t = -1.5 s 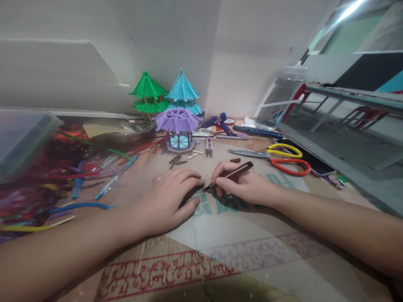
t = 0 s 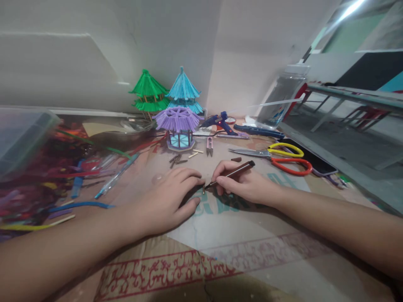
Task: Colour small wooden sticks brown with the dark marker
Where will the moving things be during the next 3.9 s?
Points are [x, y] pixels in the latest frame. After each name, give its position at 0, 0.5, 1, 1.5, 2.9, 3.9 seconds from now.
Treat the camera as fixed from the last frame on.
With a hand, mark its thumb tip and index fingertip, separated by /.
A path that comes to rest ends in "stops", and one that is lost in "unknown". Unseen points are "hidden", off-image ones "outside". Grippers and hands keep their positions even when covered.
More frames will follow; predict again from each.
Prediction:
left hand: [197, 198]/[204, 185] [197, 199]/[205, 186] [197, 198]/[204, 186] [198, 199]/[205, 186] [196, 200]/[211, 188] [199, 202]/[211, 192]

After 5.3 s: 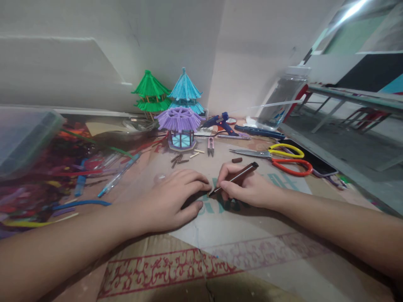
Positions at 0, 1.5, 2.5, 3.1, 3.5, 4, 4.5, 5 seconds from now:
left hand: [201, 203]/[214, 193] [203, 204]/[216, 192] [201, 204]/[216, 191] [201, 204]/[215, 188] [199, 200]/[210, 179] [199, 194]/[204, 183] [200, 195]/[204, 186] [200, 195]/[204, 187]

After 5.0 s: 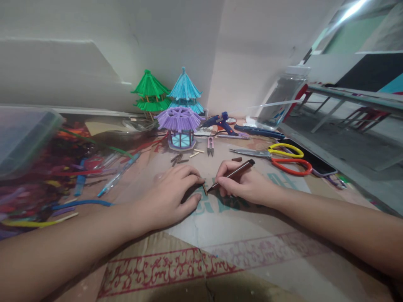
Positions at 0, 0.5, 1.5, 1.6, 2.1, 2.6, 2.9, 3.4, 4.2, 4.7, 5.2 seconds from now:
dark brown marker: [231, 175] [229, 173] [234, 170] [234, 169] [236, 160] [234, 164] [232, 172] [232, 180] [231, 175] [230, 173] [229, 163]
small brown-coloured wooden stick: [205, 190] [204, 190] [192, 165] [192, 165] [192, 165] [192, 165] [192, 165] [192, 165] [192, 165] [192, 165] hidden
small pale wooden stick: [194, 154] [194, 154] [194, 154] [194, 154] [194, 154] [194, 154] [194, 154] [194, 154] [204, 168] [211, 177] [207, 173]
left hand: [200, 195]/[204, 187] [199, 195]/[204, 186] [198, 195]/[207, 173] [199, 196]/[207, 174] [189, 176]/[194, 162] [174, 157]/[179, 149] [156, 143]/[163, 141] [166, 148]/[172, 145] [193, 154]/[190, 156] [191, 183]/[184, 184] [213, 180]/[213, 170]
right hand: [213, 182]/[220, 184] [213, 179]/[218, 181] [218, 173]/[221, 177] [218, 171]/[221, 175] [220, 160]/[224, 165] [219, 165]/[222, 168] [218, 178]/[218, 178] [218, 184]/[217, 185] [219, 182]/[210, 182] [218, 179]/[212, 178] [217, 169]/[215, 166]

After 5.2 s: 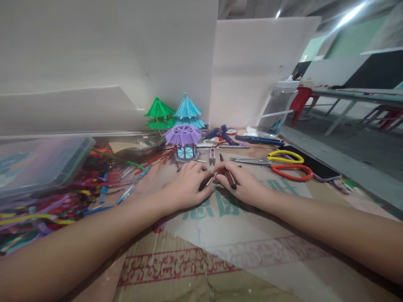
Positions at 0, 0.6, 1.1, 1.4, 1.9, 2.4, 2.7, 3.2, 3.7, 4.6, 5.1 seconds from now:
small pale wooden stick: [210, 181] [208, 188] [208, 189] [213, 195] [211, 193] [211, 192] [211, 192] [213, 197] [213, 195] [210, 188] [210, 191]
left hand: [214, 188]/[214, 179] [212, 192]/[207, 185] [205, 193]/[204, 192] [210, 196]/[203, 196] [209, 193]/[202, 196] [209, 193]/[203, 195] [209, 194]/[202, 197] [209, 204]/[217, 192] [213, 202]/[215, 194] [212, 196]/[206, 187] [207, 192]/[205, 194]
right hand: [217, 178]/[215, 175] [216, 183]/[213, 180] [218, 181]/[216, 180] [218, 182]/[216, 181] [218, 185]/[215, 185] [217, 183]/[215, 184] [216, 184]/[216, 183] [218, 180]/[217, 181] [218, 180]/[218, 180] [220, 181]/[223, 179] [218, 177]/[221, 177]

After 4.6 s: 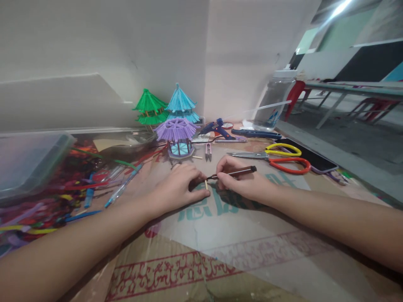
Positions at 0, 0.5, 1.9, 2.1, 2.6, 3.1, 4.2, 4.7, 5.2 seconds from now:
left hand: [209, 194]/[203, 185] [204, 190]/[202, 191] [211, 200]/[217, 191] [210, 201]/[217, 192] [211, 201]/[217, 191] [210, 200]/[217, 190] [210, 193]/[209, 183] [210, 192]/[207, 182] [208, 190]/[203, 179]
right hand: [217, 178]/[221, 176] [215, 174]/[218, 173] [217, 170]/[222, 172] [217, 169]/[222, 171] [218, 171]/[223, 173] [219, 170]/[223, 173] [216, 176]/[220, 178] [217, 173]/[217, 177] [214, 176]/[218, 175]

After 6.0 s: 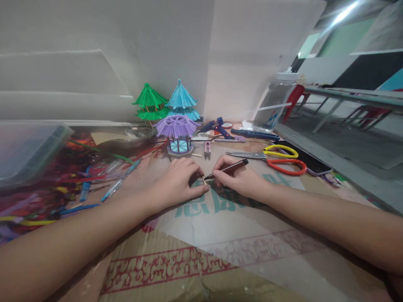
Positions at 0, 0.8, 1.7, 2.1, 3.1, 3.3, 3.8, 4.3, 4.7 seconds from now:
left hand: [207, 187]/[201, 179] [199, 177]/[203, 180] stops

